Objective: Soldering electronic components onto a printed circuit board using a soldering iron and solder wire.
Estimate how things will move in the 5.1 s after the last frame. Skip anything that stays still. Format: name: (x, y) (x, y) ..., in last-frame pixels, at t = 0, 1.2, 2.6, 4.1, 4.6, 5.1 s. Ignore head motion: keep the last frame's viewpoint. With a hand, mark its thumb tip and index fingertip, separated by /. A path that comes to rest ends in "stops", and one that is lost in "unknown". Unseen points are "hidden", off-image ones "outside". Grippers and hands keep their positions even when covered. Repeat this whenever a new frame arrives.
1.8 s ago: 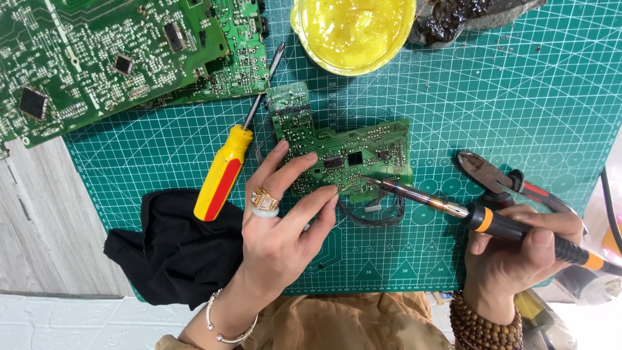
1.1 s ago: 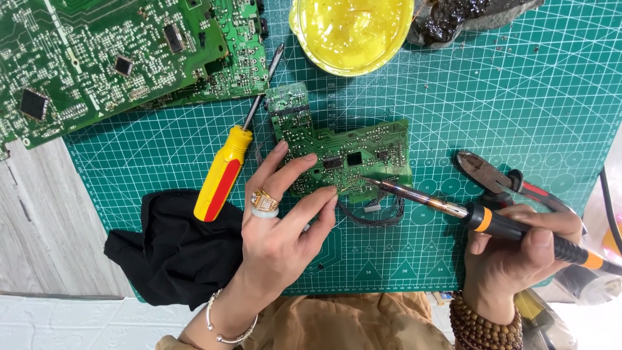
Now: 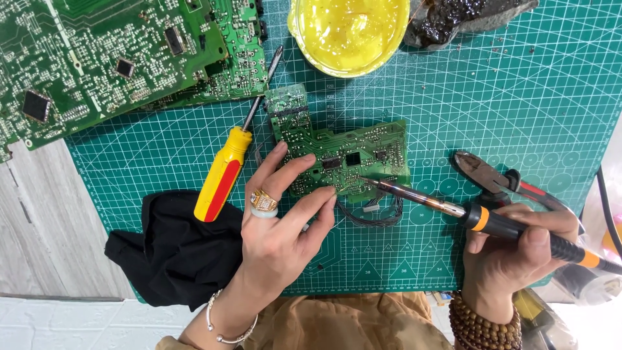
black and orange soldering iron: (488, 221) (491, 222) (497, 224) (489, 210) (455, 208) (445, 214)
left hand: (331, 200)/(332, 194) (331, 198)/(330, 196) (366, 238)/(333, 196) stops
right hand: (541, 232)/(526, 221) (542, 232)/(531, 223) (557, 237)/(538, 230) (551, 232)/(510, 227) (517, 227)/(479, 223) (505, 233)/(467, 233)

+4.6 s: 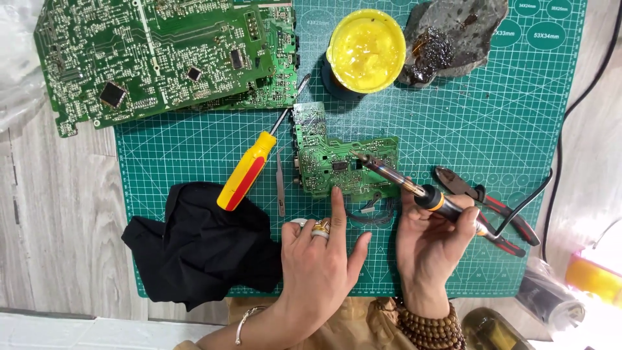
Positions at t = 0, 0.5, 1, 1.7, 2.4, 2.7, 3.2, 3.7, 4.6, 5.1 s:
black and orange soldering iron: (432, 199) (426, 202) (424, 202) (423, 201) (421, 201) (422, 201) (420, 203) (421, 202) (422, 199) (468, 210)
left hand: (366, 232)/(335, 188) (365, 230)/(334, 187) (365, 230)/(330, 188) (363, 234)/(328, 189) (364, 231)/(332, 185) (362, 233)/(331, 188) (363, 235)/(333, 190) (364, 228)/(334, 186) (329, 217)/(324, 185) (287, 175)/(321, 143)
right hand: (476, 211)/(450, 209) (468, 213)/(442, 217) (468, 210)/(441, 215) (467, 212)/(441, 214) (464, 212)/(440, 214) (466, 213)/(440, 213) (464, 213)/(437, 214) (465, 215)/(436, 216) (463, 212)/(434, 210) (517, 229)/(480, 221)

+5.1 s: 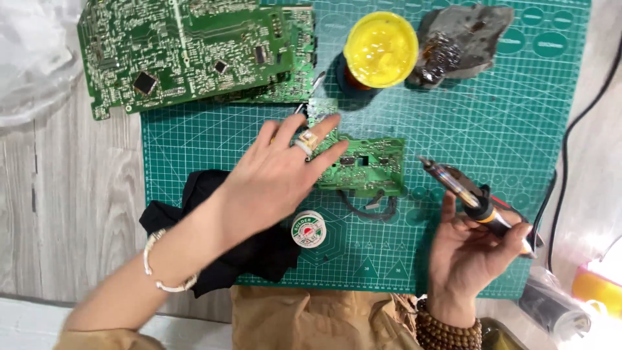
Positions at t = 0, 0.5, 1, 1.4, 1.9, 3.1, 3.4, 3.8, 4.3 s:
black and orange soldering iron: (480, 209) (536, 242) (513, 245) (511, 242) (508, 233) (498, 241) (493, 238) (502, 237) (538, 224)
small L-shaped green circuit board: (352, 157) (373, 157) (371, 152) (385, 169) (388, 166) (397, 186) stops
left hand: (304, 168)/(339, 138) (345, 203)/(390, 128) (404, 209)/(377, 135) (391, 180)/(400, 141) (404, 223)/(418, 129) (402, 166)/(399, 160) stops
right hand: (528, 228)/(491, 220) (588, 267)/(553, 259) (561, 259)/(539, 249) (553, 259)/(534, 245) (551, 249)/(527, 233) (542, 254)/(520, 241) (536, 251)/(515, 239) (543, 250)/(523, 242) (610, 228)/(576, 221)

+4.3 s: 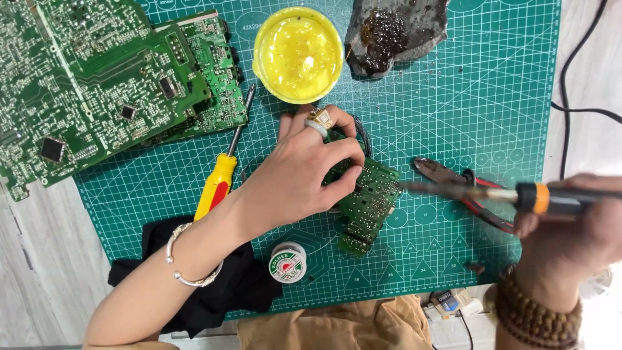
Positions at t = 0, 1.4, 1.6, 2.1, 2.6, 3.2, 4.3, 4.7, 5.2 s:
black and orange soldering iron: (530, 197) (504, 178) (502, 178) stops
left hand: (355, 173)/(351, 169) (344, 185)/(366, 165) (343, 184)/(364, 162) (360, 169)/(359, 167) (360, 171)/(355, 170) stops
right hand: (611, 192)/(572, 188) (579, 177)/(549, 164) (578, 179)/(548, 168) (575, 175)/(545, 165) stops

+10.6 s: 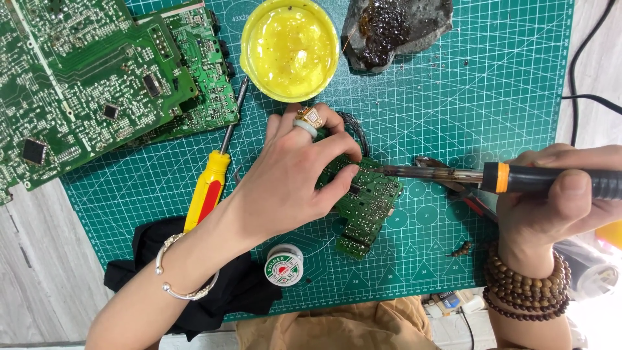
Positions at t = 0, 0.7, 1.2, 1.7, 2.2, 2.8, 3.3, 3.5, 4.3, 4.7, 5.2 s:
left hand: (352, 170)/(354, 163) (351, 169)/(355, 153) stops

